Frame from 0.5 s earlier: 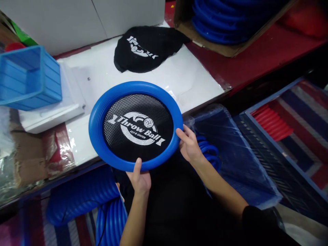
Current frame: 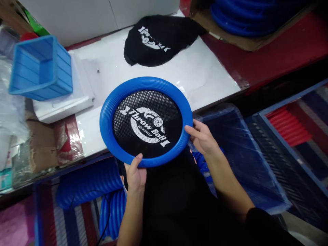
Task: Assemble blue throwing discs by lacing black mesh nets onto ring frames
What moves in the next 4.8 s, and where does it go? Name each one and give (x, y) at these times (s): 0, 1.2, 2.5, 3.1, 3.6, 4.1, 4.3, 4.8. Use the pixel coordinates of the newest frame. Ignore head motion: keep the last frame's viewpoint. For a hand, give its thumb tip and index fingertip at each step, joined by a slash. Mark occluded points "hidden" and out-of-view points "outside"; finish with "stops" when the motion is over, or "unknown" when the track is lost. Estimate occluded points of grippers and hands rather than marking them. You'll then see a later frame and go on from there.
blue throwing disc with black mesh net: (146, 122) hidden (156, 160) (157, 156) (157, 159) (149, 161) (150, 163) (152, 167)
right hand: (183, 125)/(181, 121) (206, 128)/(220, 114) (186, 163)/(175, 151) (171, 165)/(162, 151) (182, 176)/(167, 151) (167, 176)/(156, 162) (163, 179)/(160, 164) (169, 180)/(161, 171)

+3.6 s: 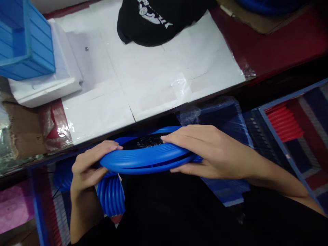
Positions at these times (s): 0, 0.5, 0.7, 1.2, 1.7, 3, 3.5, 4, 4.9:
blue throwing disc with black mesh net: (148, 150) (139, 152) (140, 154) (142, 159) (143, 155) (134, 167) (130, 169) (135, 173) (118, 173)
left hand: (114, 167)/(117, 148) (118, 161)/(120, 146) (118, 162)/(118, 147) (140, 174)/(141, 153) (142, 172)/(145, 156) (126, 191)/(127, 165) (128, 198)/(126, 171) unknown
right hand: (172, 169)/(158, 143) (156, 169)/(146, 153) (151, 171)/(150, 156) (159, 172)/(151, 162) (156, 178)/(147, 160) (153, 182)/(140, 168) (151, 189)/(136, 177) (144, 205)/(128, 183) (161, 166)/(144, 153)

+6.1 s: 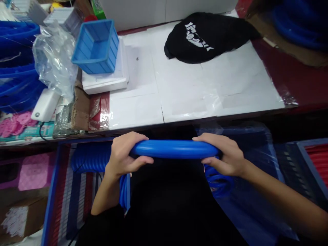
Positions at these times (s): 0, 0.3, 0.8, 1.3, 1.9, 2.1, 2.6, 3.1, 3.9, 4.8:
blue throwing disc with black mesh net: (173, 149) (173, 150) (162, 152) (176, 147) (178, 151) (177, 152) (171, 153) (167, 148) (159, 161) (147, 155)
left hand: (158, 160)/(150, 140) (151, 161)/(147, 141) (102, 154)/(112, 139) (160, 163)/(163, 139) (155, 167)/(155, 147) (151, 167)/(151, 146) (157, 170)/(161, 148) (140, 156)/(144, 141) (138, 184)/(141, 158) (141, 178)/(146, 158)
right hand: (199, 157)/(190, 137) (198, 157)/(195, 137) (205, 146)/(198, 126) (200, 150)/(197, 136) (206, 157)/(204, 138) (205, 158)/(202, 138) (189, 163)/(185, 141) (183, 157)/(184, 140) (183, 180)/(173, 154) (161, 178)/(155, 157)

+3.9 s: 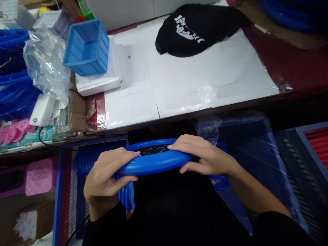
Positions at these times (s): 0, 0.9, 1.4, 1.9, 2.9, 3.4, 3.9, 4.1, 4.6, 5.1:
blue throwing disc with black mesh net: (155, 155) (143, 150) (145, 145) (147, 140) (159, 116) (165, 118) (164, 95) (159, 105) (168, 128) (163, 121)
left hand: (135, 178)/(137, 153) (138, 172)/(141, 152) (136, 167)/(138, 146) (127, 160)/(128, 137) (156, 64)/(151, 77) (156, 69)/(153, 77) (133, 76)/(134, 84) (121, 104)/(123, 103) (175, 139)/(160, 124) (120, 140)/(115, 127)
right hand: (179, 171)/(168, 147) (157, 170)/(150, 151) (158, 164)/(151, 140) (173, 145)/(167, 128) (163, 57)/(168, 77) unknown

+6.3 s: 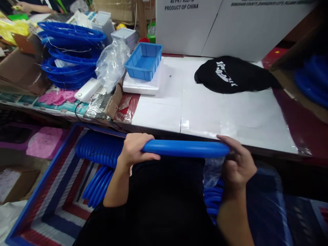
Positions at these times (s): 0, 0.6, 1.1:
blue throwing disc with black mesh net: (183, 148) (175, 143) (194, 147)
left hand: (157, 158)/(153, 141) (148, 147)/(147, 135) (150, 164)/(148, 141)
right hand: (225, 155)/(218, 138) (211, 150)/(206, 142) (214, 151)/(207, 144)

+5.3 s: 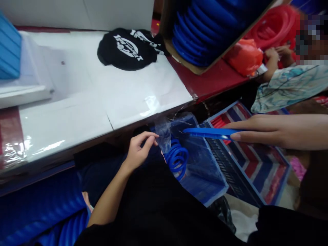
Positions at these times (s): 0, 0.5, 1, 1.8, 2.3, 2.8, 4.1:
blue plastic ring frame: hidden (250, 143) (173, 111) (133, 100) (128, 98) (135, 94) (143, 94)
left hand: (155, 137)/(159, 137) (174, 145)/(186, 146) (135, 142)/(132, 128) unknown

